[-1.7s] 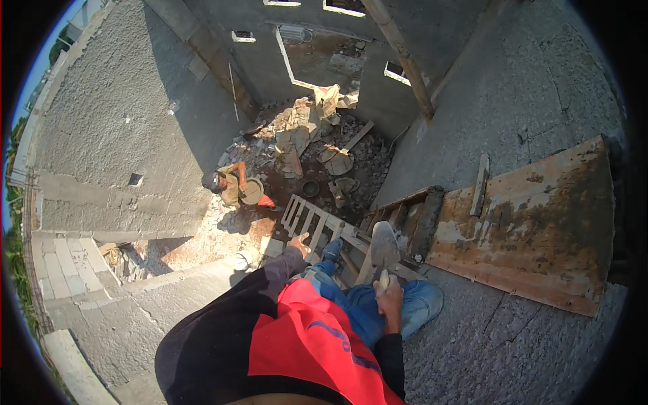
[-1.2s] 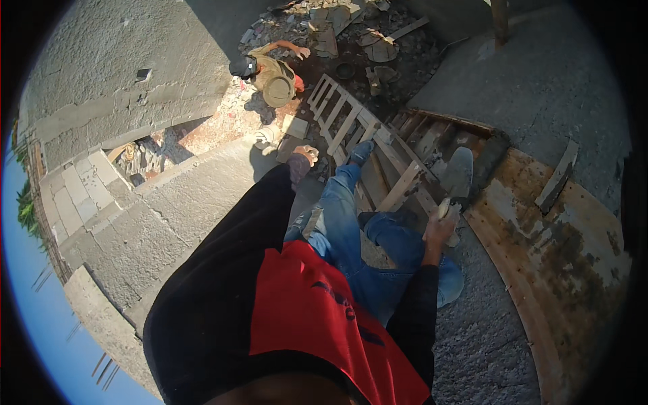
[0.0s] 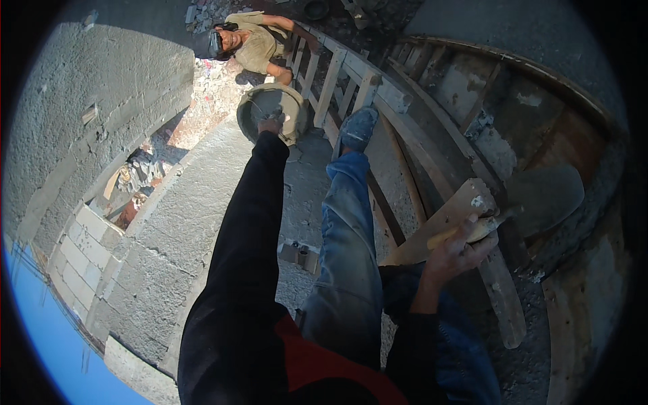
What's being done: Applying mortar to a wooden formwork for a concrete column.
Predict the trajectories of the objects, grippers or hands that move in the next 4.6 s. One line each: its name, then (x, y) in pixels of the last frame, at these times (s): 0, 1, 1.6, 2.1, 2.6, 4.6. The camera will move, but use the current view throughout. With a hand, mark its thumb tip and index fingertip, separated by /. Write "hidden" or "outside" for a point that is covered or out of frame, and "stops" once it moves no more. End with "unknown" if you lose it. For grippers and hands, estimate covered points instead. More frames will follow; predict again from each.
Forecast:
steel trowel with wooden handle: (516, 211) hidden (497, 354) (492, 327) (471, 310) hidden
mortar-caked bucket: (271, 114) hidden hidden (525, 341) (462, 235) (483, 237)
left hand: (283, 119)/(272, 110) outside/(445, 365) (499, 358)/(509, 329) (468, 268)/(476, 214) (361, 176)/(376, 152) (396, 169)/(410, 164)
right hand: (474, 215)/(479, 221) outside/(538, 394) (444, 382)/(459, 364) (463, 350)/(465, 338) (442, 341)/(448, 324) unknown

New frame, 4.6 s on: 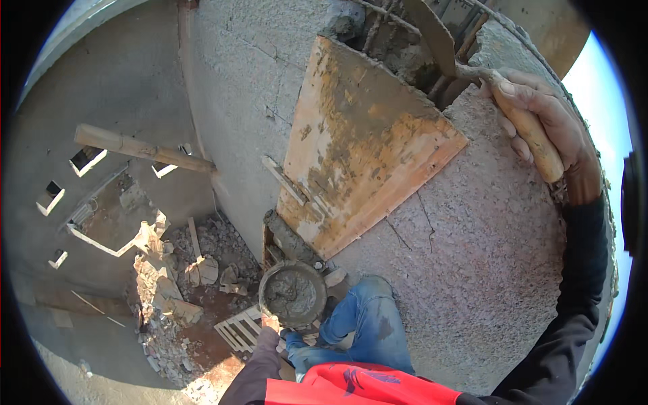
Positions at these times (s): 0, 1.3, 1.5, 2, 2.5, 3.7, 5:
steel trowel with wooden handle: (458, 69) (302, 303) (315, 293) (421, 179) (370, 152) (306, 307) (294, 314)
mortar-caked bucket: (293, 294) (291, 294) (301, 291) (289, 293) (285, 293) (273, 304) (276, 310)
left hand: (276, 318)/(275, 312) (272, 320)/(270, 311) (273, 309)/(276, 305) (264, 310)/(266, 310) (270, 311)/(266, 305) (255, 332)/(246, 317) (266, 338)/(255, 319)
right hand: (505, 86)/(487, 106) (310, 316)/(314, 308) (331, 309)/(335, 299) (483, 208)/(458, 213) (443, 188)/(435, 184) (343, 315)/(343, 301) (309, 314)/(311, 311)

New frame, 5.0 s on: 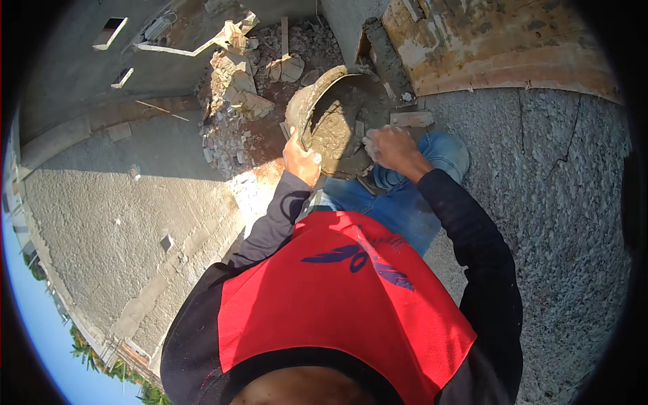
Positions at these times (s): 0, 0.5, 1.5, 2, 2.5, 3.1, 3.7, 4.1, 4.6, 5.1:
steel trowel with wooden handle: (356, 137) (375, 126) hidden (356, 131) (377, 123) hidden (416, 70) (383, 105) (359, 121) (404, 80)
mortar-caked bucket: (339, 124) (347, 109) (330, 113) (343, 115) (346, 105) (347, 81) (361, 94) (344, 95) (359, 92) (351, 70)
left hand: (312, 150)/(311, 125) (309, 138)/(309, 122) (302, 135)/(296, 113) (323, 142)/(321, 113) (308, 132)/(306, 110) (306, 109)/(305, 86) (327, 119)/(325, 91) (320, 126)/(317, 100) (317, 123)/(314, 92) (288, 113)/(284, 80)
right hand: (373, 145)/(377, 143) (406, 155)/(413, 143) unknown

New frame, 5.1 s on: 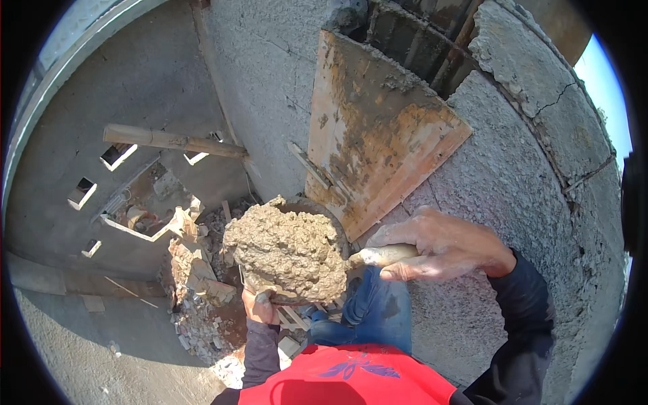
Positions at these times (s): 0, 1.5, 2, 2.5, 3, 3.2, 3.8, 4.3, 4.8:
steel trowel with wooden handle: (329, 259) (323, 262) (321, 269) (357, 179) (347, 195) (324, 213) (315, 256) (315, 253) (452, 78)
mortar-caked bucket: (302, 248) (310, 255) (306, 246) (295, 233) (308, 238) (312, 230) (303, 246) (297, 239) (304, 230)
left hand: (271, 288)/(261, 266) (295, 284)/(285, 261) (283, 283)/(274, 261) (270, 275)/(260, 252) (287, 274)/(279, 249) (294, 264)/(284, 240) (276, 281)/(265, 250) (269, 281)/(259, 259) (276, 273)/(266, 247)
right hand: (390, 283)/(380, 258) (346, 263)/(342, 253) (351, 287)/(340, 273) (448, 193)/(414, 180) (405, 238)/(387, 205) (346, 250)/(338, 233) (340, 276)/(330, 260) (356, 281)/(341, 258) (515, 112)/(476, 101)

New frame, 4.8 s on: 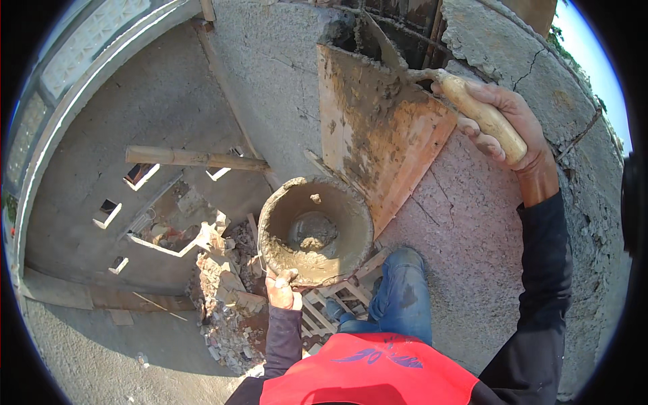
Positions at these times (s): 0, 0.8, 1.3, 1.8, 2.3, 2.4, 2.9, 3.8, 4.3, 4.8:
steel trowel with wooden handle: (413, 74) (384, 163) (421, 86) (323, 222) (305, 231) (306, 238) (311, 212) (317, 254) (399, 84) (317, 217)
mortar-caked bucket: (315, 232) (320, 244) (332, 257) (306, 254) (299, 247) (296, 242) (296, 238) (295, 242) (303, 248) (305, 229)
left hand: (292, 273)/(281, 250) (304, 275)/(296, 262) (320, 284)/(310, 272) (296, 284)/(285, 268) (283, 278)/(270, 258) (283, 274)/(271, 255) (283, 271)/(272, 251) (275, 282)/(264, 263) (286, 285)/(275, 267) (286, 264)/(277, 246)
right hand: (476, 90)/(442, 90) (417, 182)/(406, 170) (484, 97)/(462, 88) (371, 249)/(358, 224) (329, 246)/(316, 236) (328, 256)/(315, 248) (321, 225)/(322, 222) (358, 269)/(346, 250) (459, 90)/(432, 98) (341, 238)/(331, 222)

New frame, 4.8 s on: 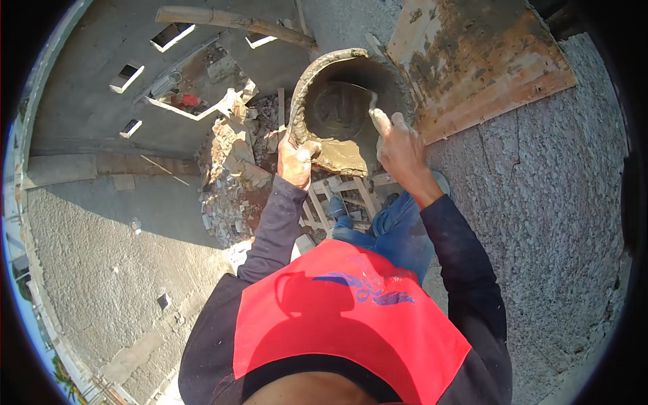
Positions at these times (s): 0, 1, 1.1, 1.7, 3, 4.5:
steel trowel with wooden handle: (369, 103) (359, 112) (358, 114) (378, 100) outside (376, 140)
mortar-caked bucket: (350, 111) (342, 110) (343, 111) (331, 116) (312, 172) (303, 232)
left hand: (315, 145)/(310, 121) (311, 147)/(304, 120) (310, 148)/(303, 120) (302, 152)/(295, 128) (295, 194)/(287, 180) (296, 250)/(297, 248)
right hand: (387, 137)/(382, 115) (373, 129)/(374, 125) (371, 136)/(371, 131) (430, 149)/(410, 127) (530, 48)/(532, 7) (379, 149)/(382, 152)

